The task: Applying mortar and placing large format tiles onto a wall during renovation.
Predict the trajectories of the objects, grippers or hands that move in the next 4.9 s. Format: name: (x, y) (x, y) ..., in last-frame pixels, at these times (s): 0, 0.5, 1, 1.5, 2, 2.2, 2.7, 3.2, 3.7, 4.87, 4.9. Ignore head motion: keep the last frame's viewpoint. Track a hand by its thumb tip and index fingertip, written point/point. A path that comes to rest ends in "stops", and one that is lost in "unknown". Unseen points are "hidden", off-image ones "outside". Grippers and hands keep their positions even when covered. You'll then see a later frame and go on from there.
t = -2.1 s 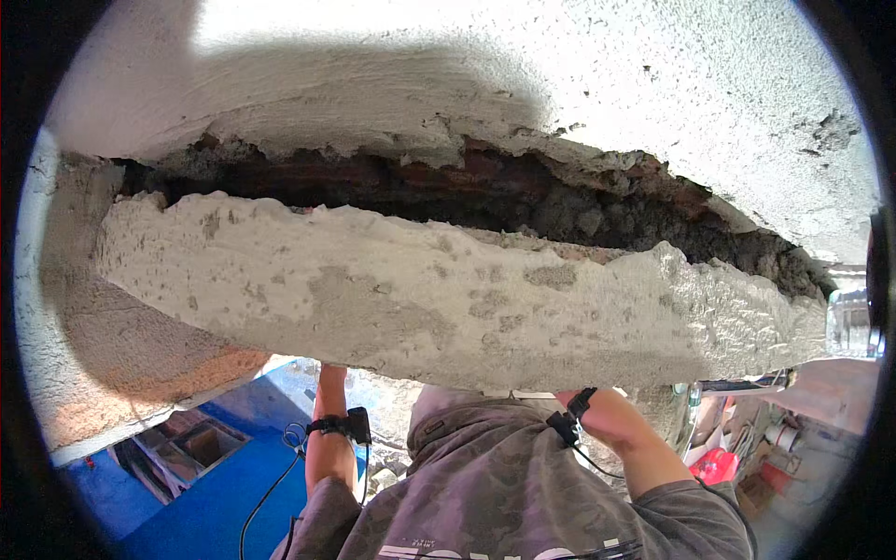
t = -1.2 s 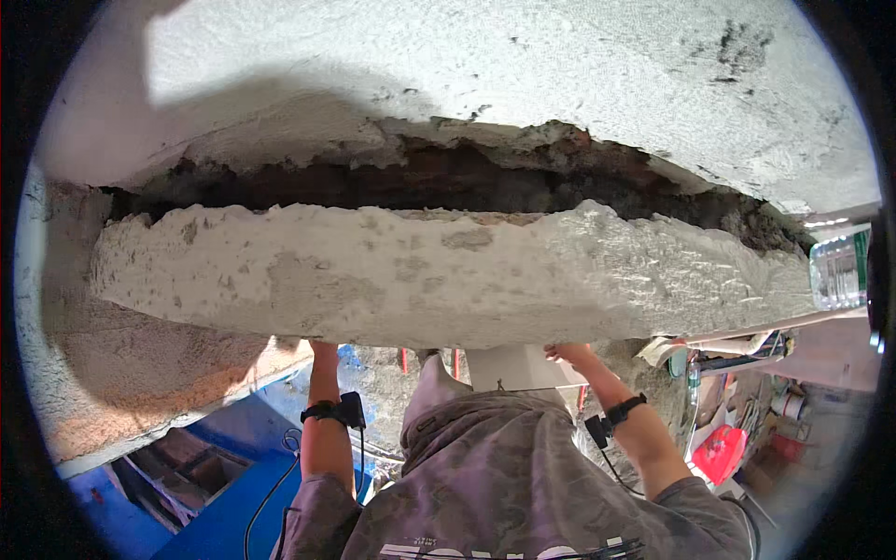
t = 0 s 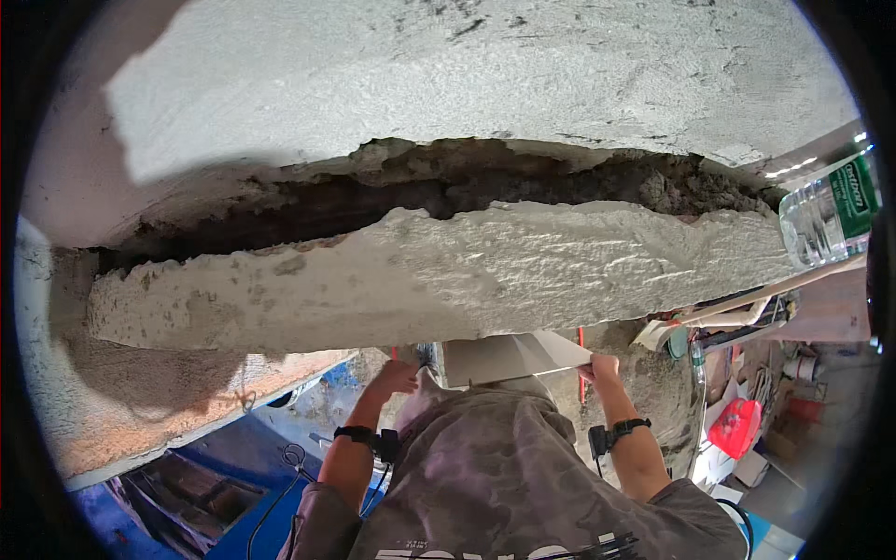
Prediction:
large beige tile: (504, 358) (517, 366) (518, 344) (520, 342) (528, 359) (530, 363) (609, 362) stops
large beige tile: hidden hidden hidden hidden (603, 299) (603, 299) (608, 300) (616, 302) (615, 324) stops
left hand: (413, 360)/(413, 370) (452, 368)/(454, 367) (444, 357)/(447, 360) (449, 359)/(452, 364) (447, 398)/(441, 406) (444, 382)/(431, 386) (544, 334)/(529, 322) (564, 320)/(551, 318) (571, 336)/(569, 347) (572, 351)/(570, 356) (571, 351)/(570, 356)
right hand: (591, 356)/(585, 357) (585, 349)/(579, 351) (585, 335)/(577, 338) (584, 340)/(577, 344) (579, 371)/(578, 378) (610, 332)/(606, 339) (647, 289)/(632, 297) (645, 293)/(643, 305) (640, 324)/(632, 324) (638, 332)/(632, 328) (638, 332)/(632, 327)

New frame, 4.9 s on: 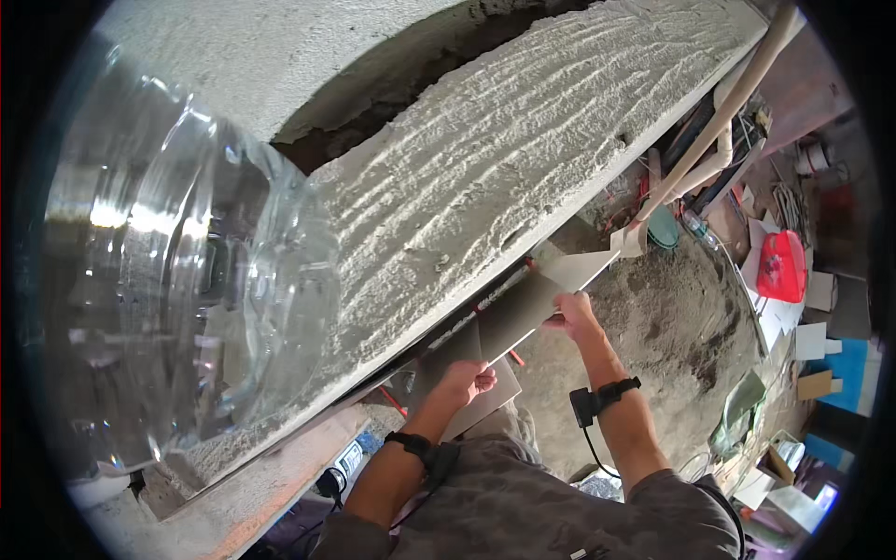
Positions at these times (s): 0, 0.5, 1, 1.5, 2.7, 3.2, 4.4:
large beige tile: (532, 302) (532, 300) (528, 299) (527, 298) (527, 303) (529, 277) (511, 276)
left hand: (485, 363)/(488, 367) (483, 363)/(487, 366) (481, 358)/(482, 362) (480, 356)/(481, 360) (473, 352)/(475, 356) (445, 356)/(450, 359) (370, 454)/(368, 460)
right hand: (555, 299)/(550, 294) (554, 295)/(548, 295) (551, 291)/(546, 291) (551, 289)/(546, 288) (548, 287)/(546, 286) (531, 269)/(528, 276) (523, 263)/(521, 268)

